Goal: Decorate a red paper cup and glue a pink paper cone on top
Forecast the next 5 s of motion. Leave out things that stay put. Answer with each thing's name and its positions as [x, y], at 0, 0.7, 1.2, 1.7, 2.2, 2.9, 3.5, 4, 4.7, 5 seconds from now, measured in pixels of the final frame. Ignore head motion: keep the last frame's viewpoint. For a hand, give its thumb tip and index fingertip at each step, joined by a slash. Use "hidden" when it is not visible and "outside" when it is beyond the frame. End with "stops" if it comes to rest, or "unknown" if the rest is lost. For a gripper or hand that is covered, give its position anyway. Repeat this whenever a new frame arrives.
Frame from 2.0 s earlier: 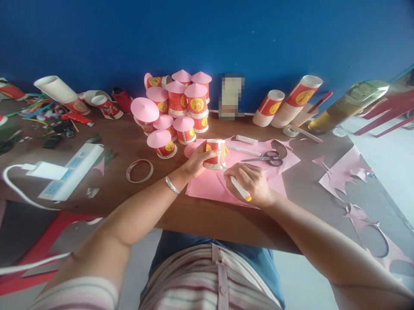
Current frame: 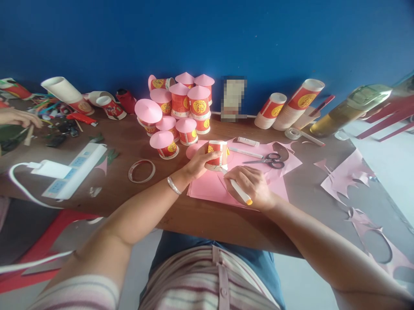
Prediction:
white marker pen with yellow end: [239, 190] [240, 195] [234, 196] [241, 190] [241, 189] [241, 188] [240, 189] [239, 191] [241, 189] [242, 190]
right hand: [230, 178]/[228, 183] [228, 183]/[225, 189] [222, 188]/[220, 192] [229, 177]/[228, 181] [230, 175]/[229, 179] [230, 176]/[228, 180] [230, 176]/[226, 179] [229, 179]/[226, 184] [231, 177]/[228, 181] [232, 177]/[229, 181]

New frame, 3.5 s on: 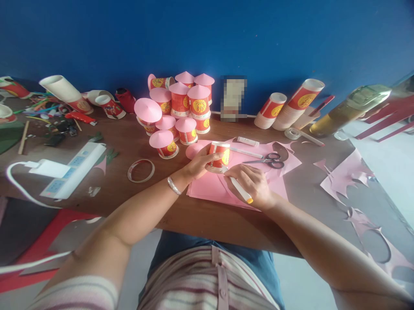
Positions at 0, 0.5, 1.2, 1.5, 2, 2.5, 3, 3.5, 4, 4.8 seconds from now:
left hand: [223, 154]/[225, 151] [222, 154]/[224, 151] [222, 152]/[224, 151] [222, 152]/[223, 151] [220, 149]/[226, 142] [223, 150]/[226, 149] stops
right hand: [230, 176]/[226, 179] [228, 179]/[225, 184] [231, 177]/[228, 181] [232, 176]/[229, 181] [225, 185]/[222, 191] [229, 178]/[226, 183] [230, 176]/[228, 181] [230, 177]/[227, 180] [230, 177]/[227, 180] [232, 178]/[228, 183]

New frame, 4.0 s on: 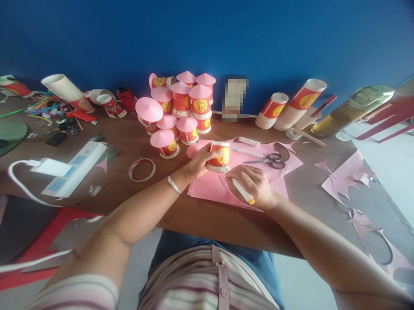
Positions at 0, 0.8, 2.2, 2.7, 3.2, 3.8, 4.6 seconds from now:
white marker pen with yellow end: [241, 189] [241, 191] [246, 192] [241, 195] [236, 197] [242, 192] [234, 198]
right hand: [231, 177]/[228, 180] [233, 178]/[229, 183] [234, 176]/[232, 182] [229, 182]/[228, 188] [225, 186]/[222, 191] [231, 178]/[228, 181] [223, 189]/[221, 194]

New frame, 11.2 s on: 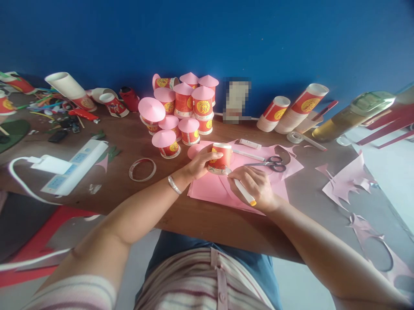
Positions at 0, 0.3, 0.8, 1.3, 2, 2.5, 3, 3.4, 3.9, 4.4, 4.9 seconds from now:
white marker pen with yellow end: [243, 190] [243, 191] [242, 193] [241, 196] [236, 198] [241, 196] [240, 197] [237, 197] [244, 196] [241, 195] [240, 194]
right hand: [233, 177]/[230, 181] [232, 178]/[230, 183] [233, 179]/[230, 185] [230, 182]/[227, 188] [225, 188]/[223, 194] [230, 181]/[227, 185] [230, 182]/[227, 187] [226, 187]/[223, 191] [230, 182]/[228, 186] stops

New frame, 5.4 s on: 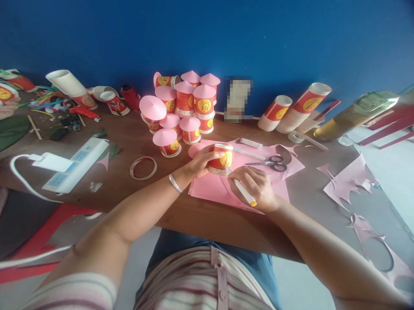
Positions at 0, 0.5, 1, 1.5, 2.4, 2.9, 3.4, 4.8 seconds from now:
left hand: [225, 153]/[232, 152] [224, 152]/[231, 150] [223, 152]/[231, 148] [222, 151]/[229, 142] [222, 152]/[232, 154] stops
right hand: [233, 177]/[231, 181] [232, 179]/[230, 184] [233, 179]/[230, 185] [227, 187]/[224, 193] [232, 180]/[230, 185] stops

